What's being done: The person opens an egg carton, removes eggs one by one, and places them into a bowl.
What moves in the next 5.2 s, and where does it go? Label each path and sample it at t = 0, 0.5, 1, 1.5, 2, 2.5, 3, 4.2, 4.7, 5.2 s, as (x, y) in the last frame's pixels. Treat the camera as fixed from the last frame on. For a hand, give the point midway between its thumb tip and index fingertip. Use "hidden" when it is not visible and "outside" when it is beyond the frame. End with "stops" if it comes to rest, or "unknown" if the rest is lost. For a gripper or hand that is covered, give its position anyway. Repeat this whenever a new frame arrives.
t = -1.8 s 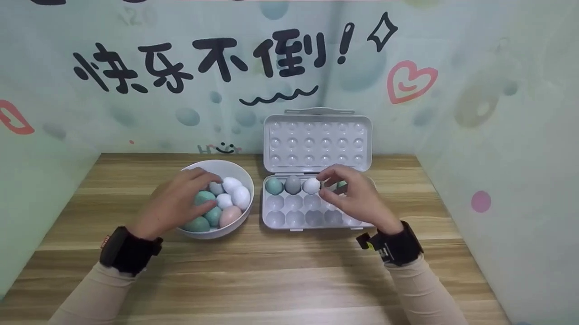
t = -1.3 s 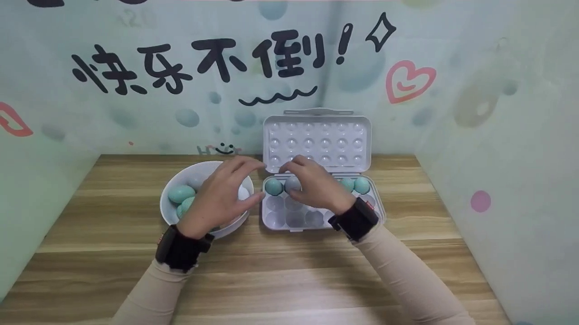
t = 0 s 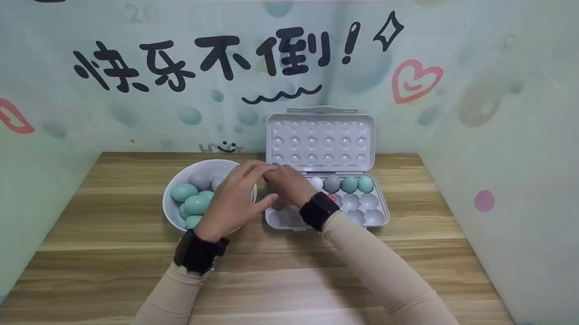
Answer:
green egg: hidden (291, 173) (293, 186) (286, 193) (247, 175) (215, 176) (213, 184) stops
left hand: (275, 175) (273, 171) (286, 181) (289, 187) (252, 169) (220, 172) (215, 181) (281, 172) (289, 177) (289, 178)
right hand: (269, 181) (287, 168) (293, 179) (288, 184) (301, 173) (304, 173) (304, 173) (303, 172) (288, 181) (288, 179)

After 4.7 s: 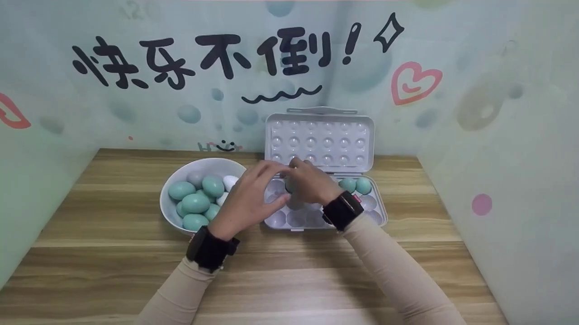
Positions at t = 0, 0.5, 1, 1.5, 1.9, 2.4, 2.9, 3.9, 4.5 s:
gray egg: (290, 185) (290, 186) (293, 184) (299, 179) (291, 188) (283, 192) (252, 178) (214, 196) (216, 196)
left hand: (288, 176) (288, 177) (287, 178) (286, 176) (290, 182) (288, 185) (259, 173) (216, 192) (219, 192)
right hand: (287, 181) (286, 179) (289, 174) (295, 172) (290, 180) (288, 182) (300, 174) (309, 171) (309, 173)

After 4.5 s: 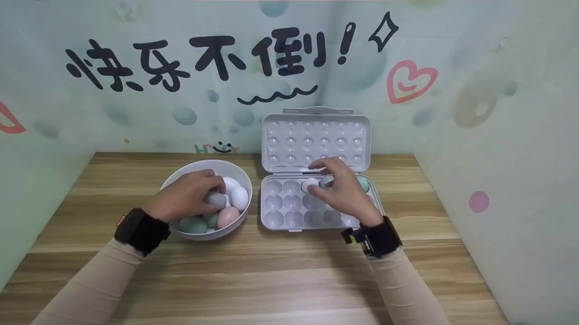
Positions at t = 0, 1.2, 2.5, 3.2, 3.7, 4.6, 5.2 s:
white egg: (309, 185) (309, 185) (309, 186) (311, 188) (304, 194) (267, 183) (218, 165)
left hand: (218, 196) (283, 178) (300, 192) (297, 188) (300, 190) (267, 178) (220, 159)
right hand: (308, 173) (305, 175) (304, 181) (309, 182) (304, 188) (310, 180) (316, 178)

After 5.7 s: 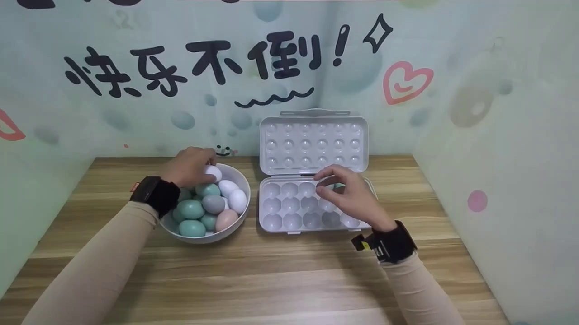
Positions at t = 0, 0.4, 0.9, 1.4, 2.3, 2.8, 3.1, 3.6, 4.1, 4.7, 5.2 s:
gray egg: hidden (323, 188) (323, 188) (323, 188) (323, 187) (323, 186) (324, 185) (318, 182) (304, 195) (295, 203) (277, 191)
left hand: (213, 167) (210, 165) (231, 161) (275, 177) (300, 199) (300, 198) (299, 197) (295, 192) (298, 193) (300, 197) (282, 184)
right hand: (315, 180) (317, 178) (324, 175) (323, 172) (319, 183) (320, 181) (321, 178) (315, 177) (303, 188) (296, 194) (304, 188)

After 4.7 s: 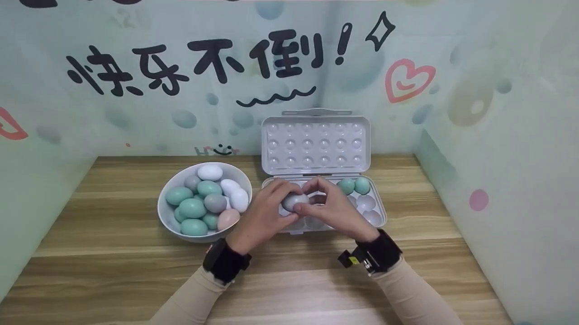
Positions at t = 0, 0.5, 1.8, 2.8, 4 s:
gray egg: (295, 202) (277, 190) (189, 183) (191, 186) (192, 188)
left hand: (300, 197) (282, 184) (193, 179) (199, 178) (294, 197)
right hand: (297, 194) (304, 188) (313, 182) (319, 179) (339, 183)

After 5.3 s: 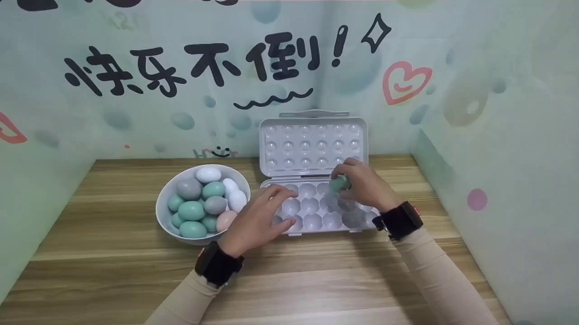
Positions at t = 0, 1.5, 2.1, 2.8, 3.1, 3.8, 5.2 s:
green egg: (339, 184) (296, 207) (279, 197) (219, 200) (207, 216) (202, 224) (204, 226)
left hand: (295, 201) (298, 202) (282, 191) (224, 195) (210, 210) (204, 220) (291, 195)
right hand: (336, 180) (297, 199) (304, 192) (313, 185) (315, 183) (317, 183) (349, 175)

